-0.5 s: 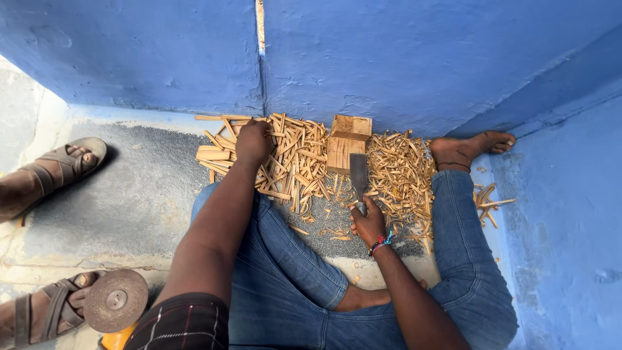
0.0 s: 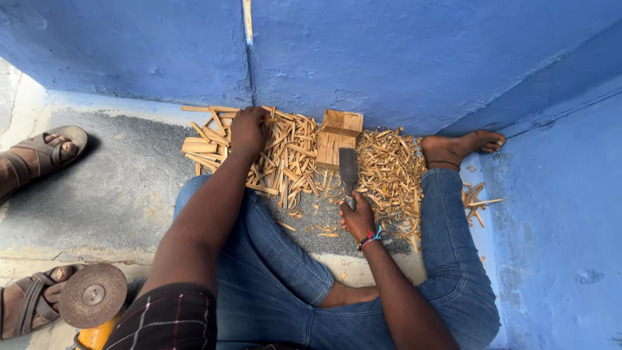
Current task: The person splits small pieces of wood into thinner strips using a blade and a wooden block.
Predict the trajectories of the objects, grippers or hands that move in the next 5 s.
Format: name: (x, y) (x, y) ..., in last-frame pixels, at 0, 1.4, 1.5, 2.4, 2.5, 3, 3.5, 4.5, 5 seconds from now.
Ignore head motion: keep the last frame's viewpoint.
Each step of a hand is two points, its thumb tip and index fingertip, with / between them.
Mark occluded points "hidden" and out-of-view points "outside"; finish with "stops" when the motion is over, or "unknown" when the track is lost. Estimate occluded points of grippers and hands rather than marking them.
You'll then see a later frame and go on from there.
wide flat metal chisel: (348, 177) (352, 178) (353, 179) (349, 182) (348, 181) (350, 181) (341, 180) (340, 151) (376, 164)
left hand: (263, 124)/(266, 114) (330, 148)/(332, 145) (333, 155)/(333, 154) (333, 168)/(335, 162) (334, 167)/(335, 161) (337, 172)/(341, 147) (364, 211)/(358, 211) (364, 158)/(362, 170) (324, 149)/(328, 141)
right hand: (340, 204)/(346, 193) (344, 202)/(347, 194) (344, 203)/(349, 193) (340, 207)/(343, 198) (340, 207)/(344, 198) (340, 207)/(351, 194) (336, 225)/(339, 222) (334, 189)/(334, 180) (362, 188)/(377, 173)

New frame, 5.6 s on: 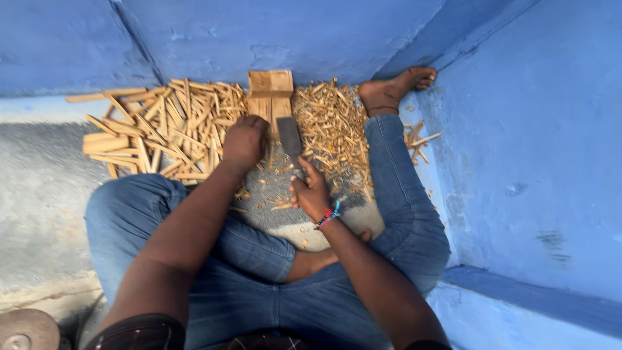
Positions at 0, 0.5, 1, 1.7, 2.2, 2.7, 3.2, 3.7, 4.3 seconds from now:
wide flat metal chisel: (293, 149) (288, 151) (290, 152) (275, 144) (266, 117) (269, 121) (268, 118) (267, 118) (267, 109)
left hand: (262, 137)/(266, 127) (261, 137)/(265, 129) (270, 134)/(270, 125) (304, 166)/(296, 169) (297, 135)/(294, 139) (302, 139)/(289, 147) (304, 132)/(292, 141) (304, 134)/(294, 141) (302, 125)/(292, 133)
right hand: (291, 178)/(298, 157) (288, 180)/(295, 160) (289, 182)/(297, 162) (281, 189)/(281, 190) (275, 161)/(274, 162) (275, 168)/(275, 167) (275, 158)/(275, 158) (274, 160)/(272, 159) (273, 153)/(271, 150)

